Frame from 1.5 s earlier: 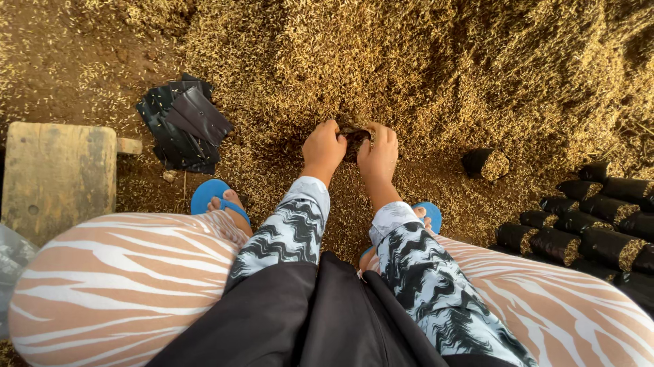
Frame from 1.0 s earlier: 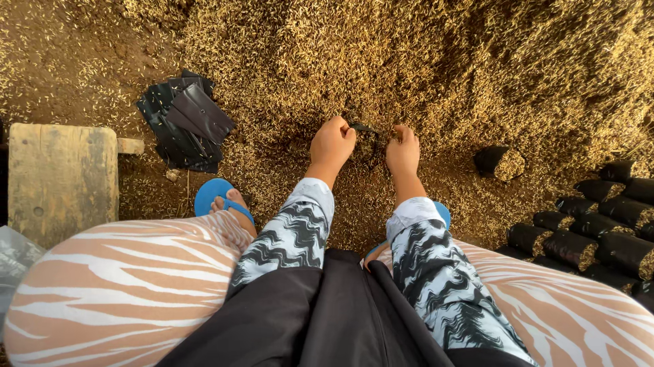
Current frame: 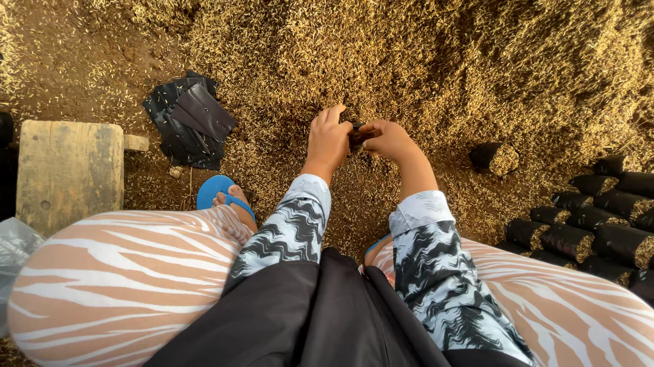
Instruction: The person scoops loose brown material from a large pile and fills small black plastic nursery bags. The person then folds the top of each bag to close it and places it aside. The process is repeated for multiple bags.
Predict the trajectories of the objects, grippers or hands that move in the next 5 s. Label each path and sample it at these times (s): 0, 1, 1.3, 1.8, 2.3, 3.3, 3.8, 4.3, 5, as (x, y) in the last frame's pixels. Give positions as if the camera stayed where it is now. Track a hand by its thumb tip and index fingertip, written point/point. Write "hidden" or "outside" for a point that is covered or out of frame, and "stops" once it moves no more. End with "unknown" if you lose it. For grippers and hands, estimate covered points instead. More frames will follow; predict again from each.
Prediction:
left hand: (345, 131)/(350, 131) (343, 145)/(337, 157) (346, 132)/(340, 153) (345, 133)/(340, 146) (355, 144)/(341, 155) (346, 136)/(335, 148) (349, 146)/(344, 163) (352, 141)/(343, 152) (359, 132)/(343, 129)
right hand: (368, 147)/(362, 134) (354, 141)/(379, 132) (354, 140)/(375, 131) (360, 130)/(375, 125) (360, 141)/(375, 129) (363, 138)/(374, 136) (364, 128)/(369, 120) (366, 130)/(365, 118) (370, 129)/(376, 125)

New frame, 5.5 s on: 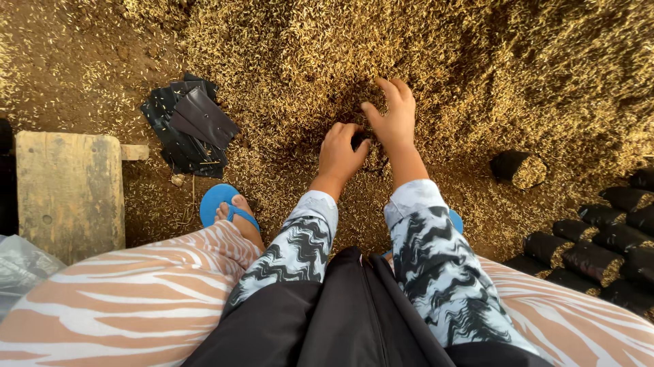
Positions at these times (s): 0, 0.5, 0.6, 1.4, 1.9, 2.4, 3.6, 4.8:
left hand: (367, 143)/(358, 131) (361, 144)/(352, 136) (360, 145)/(349, 141) (353, 145)/(345, 150) (351, 144)/(346, 147) (363, 136)/(360, 132) (358, 155)/(344, 162) (357, 151)/(349, 155)
right hand: (365, 106)/(380, 81) (368, 114)/(371, 100) (374, 111)/(379, 101) (381, 150)/(380, 131) (343, 178)/(360, 145) (371, 135)/(374, 129) (390, 136)/(390, 129) (363, 165)/(362, 125)

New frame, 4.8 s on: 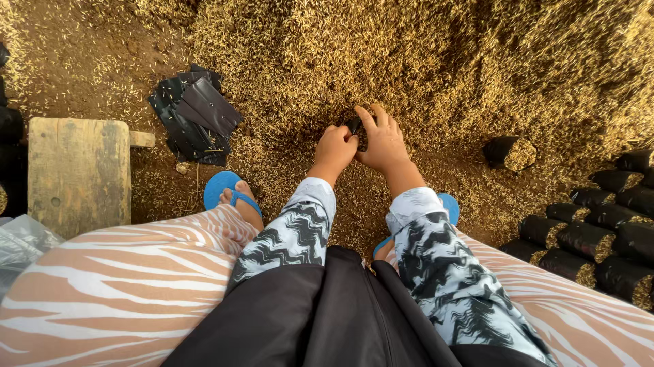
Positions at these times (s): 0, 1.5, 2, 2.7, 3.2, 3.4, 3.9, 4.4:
black plastic nursery bag filled with husk mix: (358, 133) (503, 188) stops
black plastic nursery bag: (216, 106) (216, 106) (208, 106) (202, 101) (289, 99) (305, 118) (315, 135) (317, 143)
left hand: (355, 137)/(348, 142) (337, 114)/(338, 112) (229, 125)/(210, 127) (214, 125)/(208, 127) (285, 122)/(281, 120) (295, 131)/(297, 131) (312, 141)/(308, 141) (309, 148)/(304, 152)
right hand: (362, 151)/(360, 111) (461, 107)/(480, 80) (315, 83)/(310, 68) (306, 88)/(302, 77) (304, 95)/(303, 91) (318, 115)/(317, 107) (323, 129)/(325, 129) (326, 139)/(327, 140)

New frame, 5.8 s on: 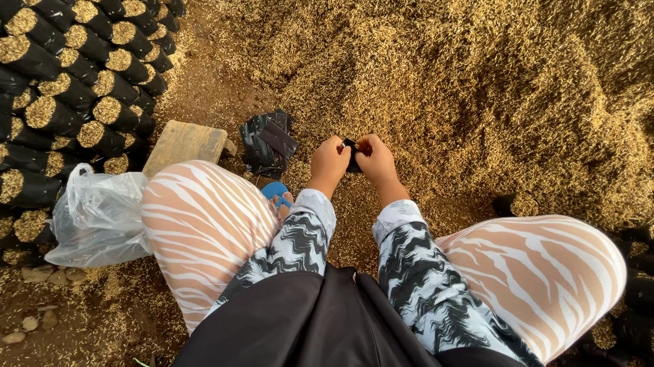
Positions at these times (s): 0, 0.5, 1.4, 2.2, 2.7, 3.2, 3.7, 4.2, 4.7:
black plastic nursery bag: (352, 155) (351, 153) (360, 153) (363, 152) (363, 141) (366, 142) (382, 145) (378, 155) (375, 155)
left hand: (348, 149)/(341, 150) (343, 155)/(337, 153) (353, 145)/(348, 141) (345, 140)/(346, 140) (344, 137)/(343, 136) (346, 139)/(344, 139) (363, 150)/(366, 141) (372, 134)/(361, 146) (365, 141)/(362, 143)
right hand: (355, 153)/(359, 143) (361, 153)/(369, 140) (374, 154)/(379, 143) (381, 150)/(381, 146) (377, 130)/(379, 143) (371, 133)/(370, 139) (392, 126)/(386, 134) (366, 173)/(371, 171) (388, 145)/(377, 153)

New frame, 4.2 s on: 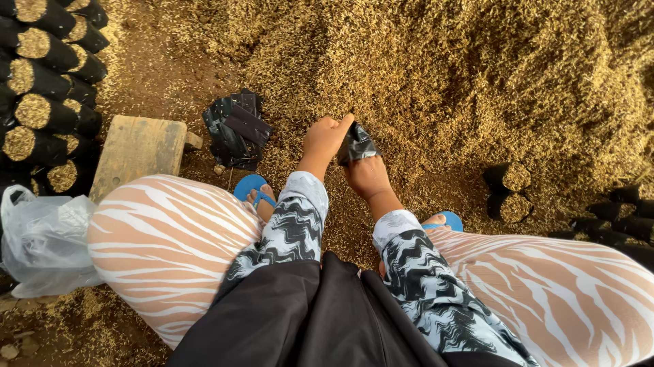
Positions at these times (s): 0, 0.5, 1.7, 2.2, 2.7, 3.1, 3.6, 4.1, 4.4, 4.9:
black plastic nursery bag: (357, 144) (353, 143) (356, 117) (362, 136) (358, 129) (367, 123) (365, 125) (369, 116) (367, 114) (373, 115)
left hand: (348, 122)/(337, 135) (341, 129)/(338, 131) (345, 116)/(343, 112) (348, 130)/(348, 128) (343, 124)/(344, 122) (352, 124)/(349, 122) (358, 122)/(353, 114) (360, 114)/(354, 114) stops
right hand: (345, 165)/(350, 162) (367, 132)/(355, 140) (376, 101)/(370, 105) (381, 123)/(413, 119) (375, 116)/(379, 104) (401, 89)/(399, 86) (360, 105)/(367, 108) (384, 110)/(386, 108) (433, 86)/(477, 81) (398, 100)/(412, 89)

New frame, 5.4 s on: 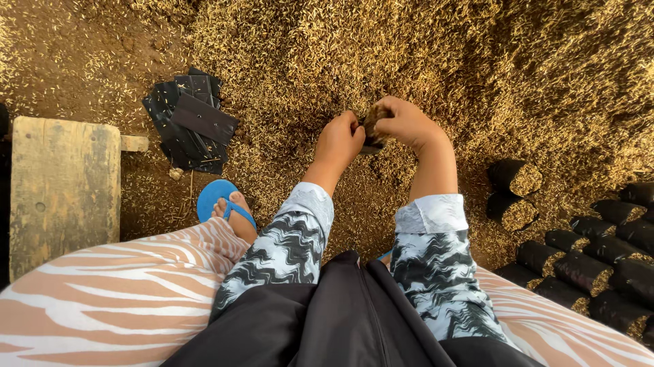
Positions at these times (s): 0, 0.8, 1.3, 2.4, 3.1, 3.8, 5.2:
black plastic nursery bag: (372, 138) (377, 134) (377, 137) (376, 143) (370, 144) (371, 124) (381, 115)
left hand: (361, 130)/(353, 128) (363, 134)/(353, 139) (363, 132)/(351, 136) (358, 127)/(350, 131) (360, 130)/(351, 132) (353, 111)/(348, 117) (355, 98)/(354, 108)
right hand: (379, 127)/(373, 118) (390, 115)/(407, 86) (401, 121)/(402, 117) (378, 159)/(389, 128) (395, 126)/(394, 119) (415, 118)/(416, 116) (414, 84)/(417, 67)

